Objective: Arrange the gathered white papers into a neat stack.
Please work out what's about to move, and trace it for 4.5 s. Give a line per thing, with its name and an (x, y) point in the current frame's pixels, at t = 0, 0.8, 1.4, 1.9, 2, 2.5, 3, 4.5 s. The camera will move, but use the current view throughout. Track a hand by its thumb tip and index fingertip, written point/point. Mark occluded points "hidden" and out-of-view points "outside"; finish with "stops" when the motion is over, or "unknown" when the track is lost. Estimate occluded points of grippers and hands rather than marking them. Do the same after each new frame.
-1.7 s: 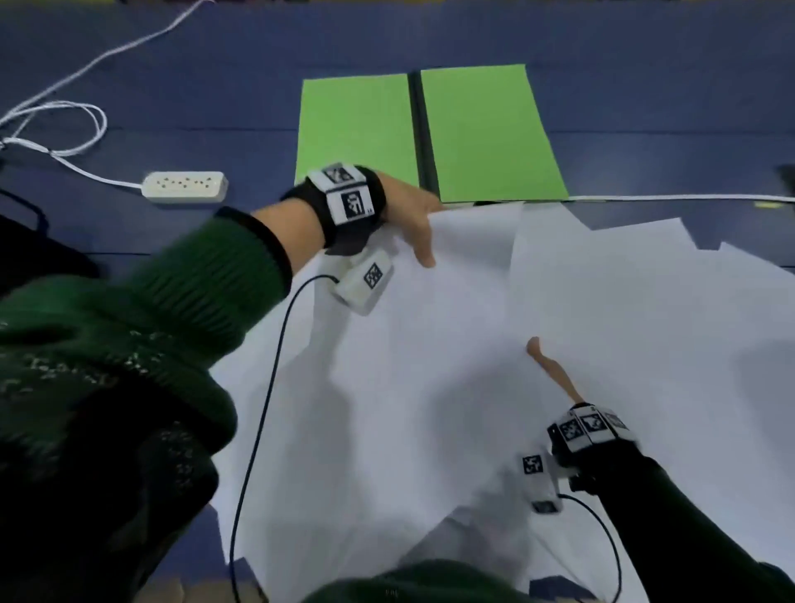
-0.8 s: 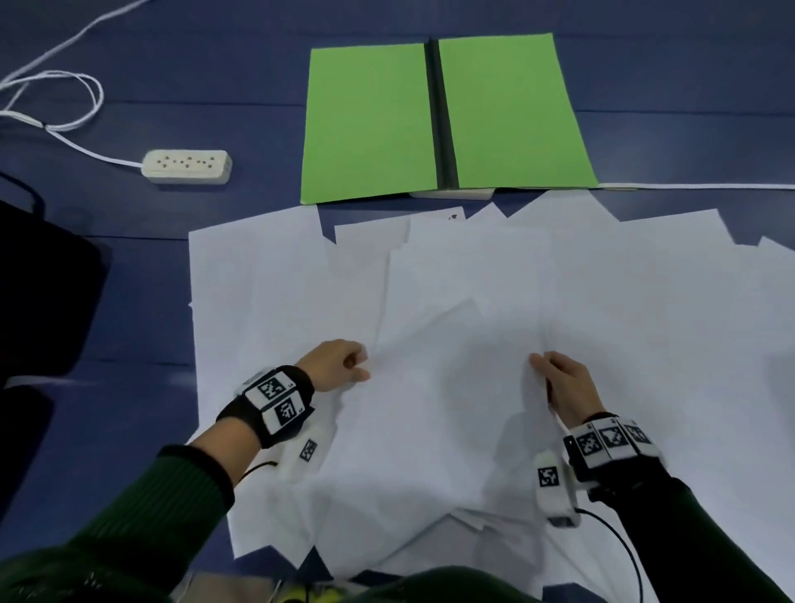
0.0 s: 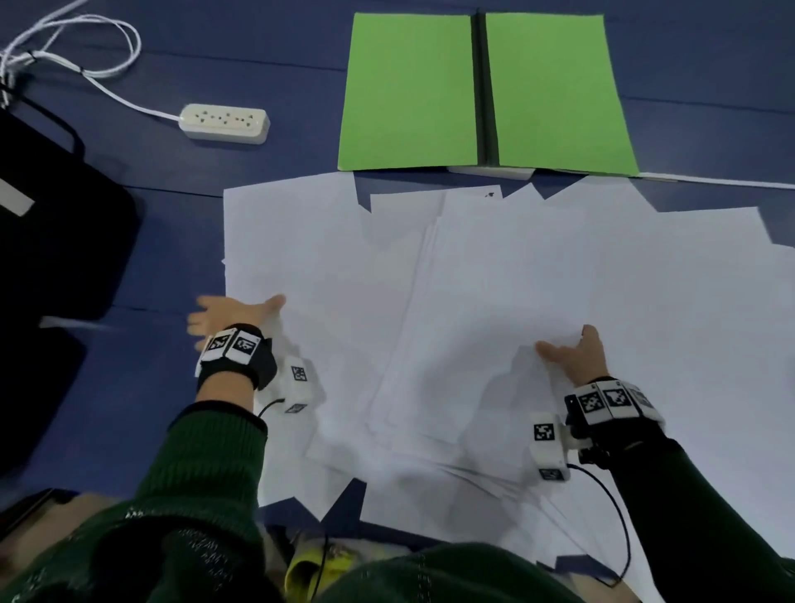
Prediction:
stack of white papers: (484, 336) (493, 334) (503, 331) (511, 346) (520, 351) (493, 343) (512, 324) (523, 342)
left hand: (280, 298)/(200, 307) (334, 323)/(305, 305) (211, 151)/(182, 69) (452, 282)/(440, 255) (448, 307)/(438, 282) (370, 259)/(380, 225) (443, 238)/(449, 212) (324, 222)/(325, 213)
right hand: (538, 343)/(565, 332) (539, 346)/(565, 335) (534, 340)/(578, 322) (652, 345)/(628, 346) (631, 354)/(631, 368) (665, 355)/(603, 363) (574, 374)/(594, 391) (582, 374)/(584, 371)

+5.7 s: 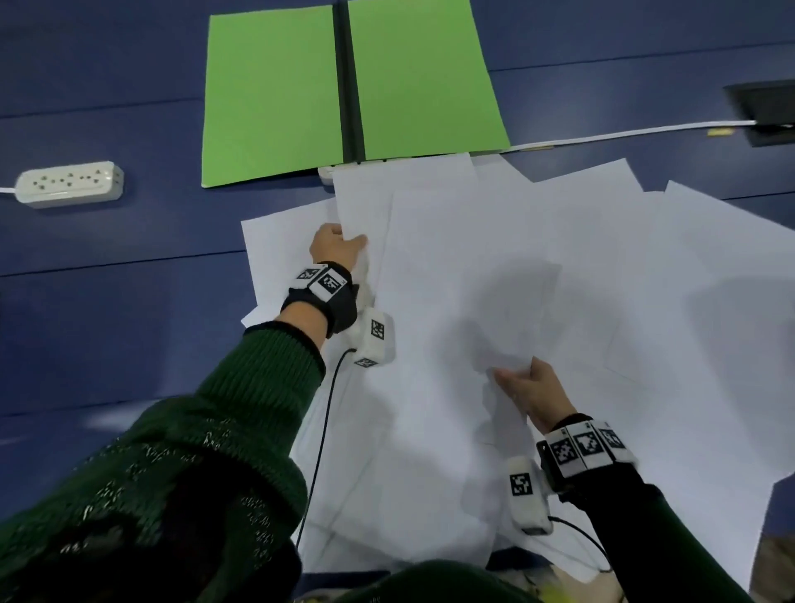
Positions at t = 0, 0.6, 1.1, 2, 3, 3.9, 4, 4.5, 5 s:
stack of white papers: (453, 354) (437, 376) (436, 370) (446, 351) (418, 352) (411, 386) (411, 389) (404, 378) (419, 363)
left hand: (363, 233)/(343, 233) (215, 206)/(213, 208) (364, 306)/(362, 300) (308, 319)/(302, 337) (186, 271)/(202, 256) (352, 398)/(376, 391) (370, 407)/(375, 402) (290, 276)/(298, 260) (335, 306)/(335, 247)
right hand: (491, 370)/(490, 367) (525, 338)/(534, 335) (496, 371)/(491, 368) (477, 372)/(495, 357) (452, 359)/(474, 356) (481, 362)/(507, 349) (482, 362)/(508, 348) stops

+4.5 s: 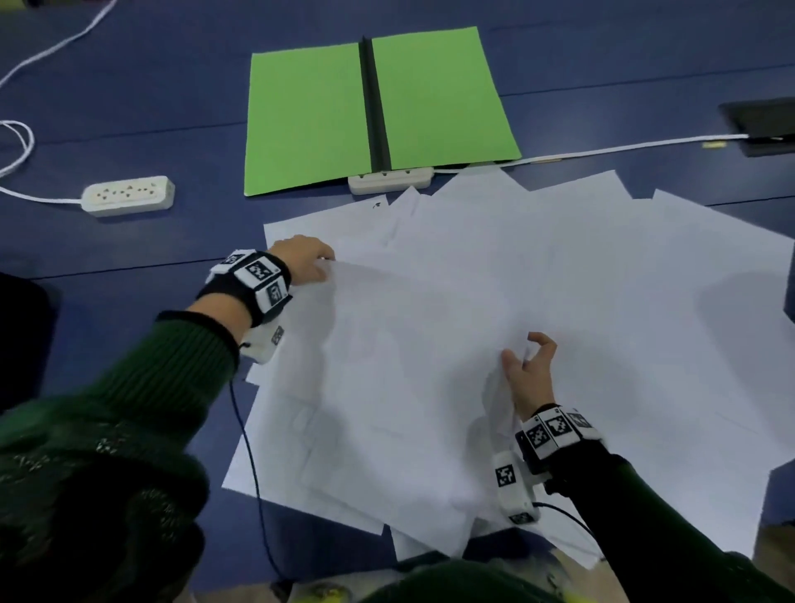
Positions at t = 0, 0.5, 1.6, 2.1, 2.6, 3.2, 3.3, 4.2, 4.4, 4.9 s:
stack of white papers: (429, 367) (443, 352) (442, 351) (546, 333) (525, 362) (472, 361) (471, 360) (470, 369) (483, 371) (527, 350)
left hand: (324, 272)/(331, 259) (363, 301)/(363, 249) (307, 308)/(276, 292) (347, 305)/(325, 281) (401, 270)/(340, 252) (381, 263)/(366, 252) (372, 254)/(361, 245) (394, 355)/(386, 341) (408, 346)/(396, 331) (296, 305)/(302, 314)
right hand: (507, 351)/(525, 336) (507, 353)/(524, 338) (478, 362)/(492, 357) (569, 352)/(588, 345) (545, 365)/(575, 346) (507, 366)/(519, 341) (504, 363)/(519, 337) (591, 339)/(534, 332) (580, 340)/(591, 343) (616, 353)/(639, 357)

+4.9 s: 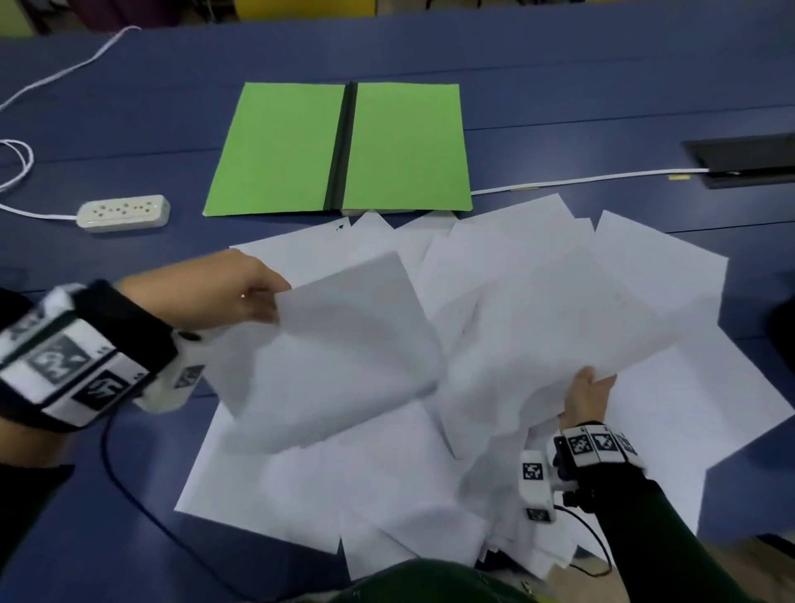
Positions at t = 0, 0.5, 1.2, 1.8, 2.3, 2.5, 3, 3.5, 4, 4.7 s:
stack of white papers: (509, 367) (450, 388) (475, 362) (404, 373) (405, 370) (397, 373) (383, 376) (435, 375) (419, 373) (430, 377)
left hand: (283, 318)/(289, 326) (437, 265)/(456, 266) (414, 328)/(368, 295) (361, 359)/(354, 348) (362, 360)/(353, 350) (355, 362)/(348, 351) (337, 362)/(316, 365) (383, 360)/(368, 357) (323, 366)/(308, 363) (336, 376)/(316, 380)
right hand: (592, 369)/(614, 373) (539, 353)/(531, 358) (521, 372)/(520, 359) (630, 391)/(690, 418) (613, 368)/(659, 358) (627, 411)/(689, 370) (535, 368)/(580, 360) (570, 347)/(634, 348) (585, 351)/(648, 324) (612, 328)/(635, 329)

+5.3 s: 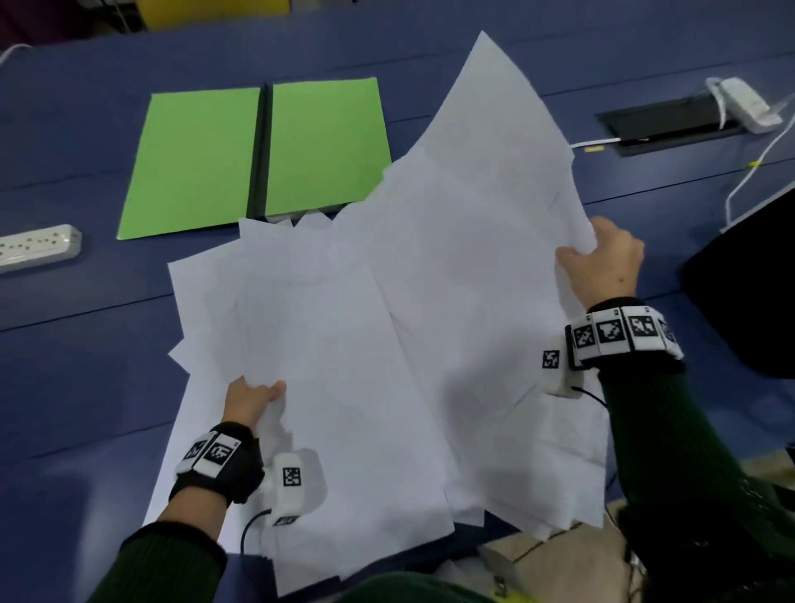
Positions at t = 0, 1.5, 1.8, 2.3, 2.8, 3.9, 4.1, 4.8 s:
stack of white papers: (391, 367) (376, 366) (397, 362) (391, 333) (406, 313) (383, 370) (375, 369) (359, 374)
left hand: (282, 383)/(268, 382) (271, 393)/(293, 394) (253, 375)/(234, 371) (216, 380)/(229, 370) (233, 352)/(247, 360) (285, 387)/(296, 372) (279, 382)/(286, 379) (298, 412)/(301, 401)
right hand: (562, 246)/(571, 234) (487, 328)/(504, 310) (538, 303)/(553, 288) (505, 252)/(512, 230) (543, 219)/(544, 215) (474, 334)/(485, 314) (450, 360)/(466, 328) (381, 343)/(418, 305)

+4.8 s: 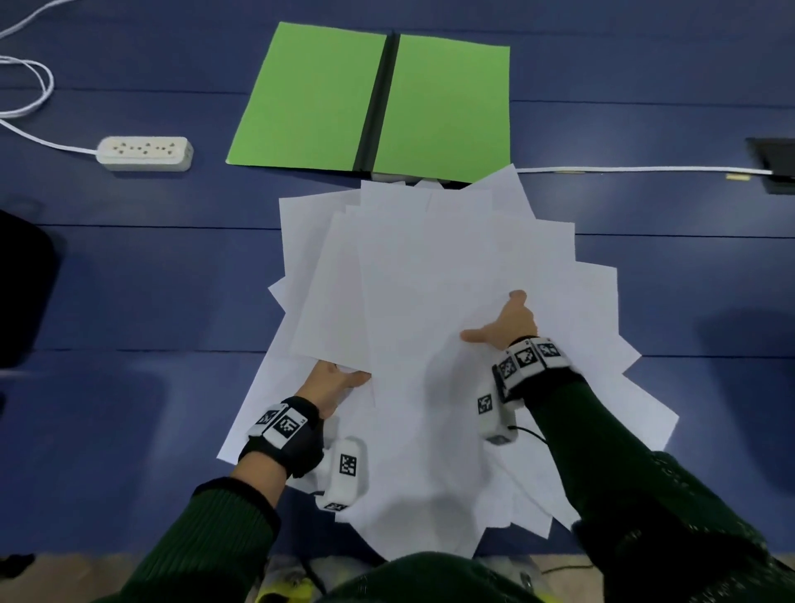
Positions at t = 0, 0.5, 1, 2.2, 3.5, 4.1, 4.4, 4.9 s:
stack of white papers: (435, 354) (426, 351) (424, 353) (427, 357) (463, 354) (443, 356) (436, 356) (466, 360)
left hand: (369, 376)/(374, 365) (365, 376)/(364, 375) (361, 387)/(361, 388) (368, 368)/(354, 336) (386, 369)/(362, 337) (370, 349)/(362, 335) (337, 330)/(342, 338) (375, 370)/(360, 340)
right hand: (464, 330)/(507, 300) (463, 293)/(466, 254) (435, 277)/(448, 240) (464, 333)/(490, 302) (571, 336)/(584, 333) (487, 311)/(491, 289) (472, 313)/(479, 296) (587, 313)/(598, 306)

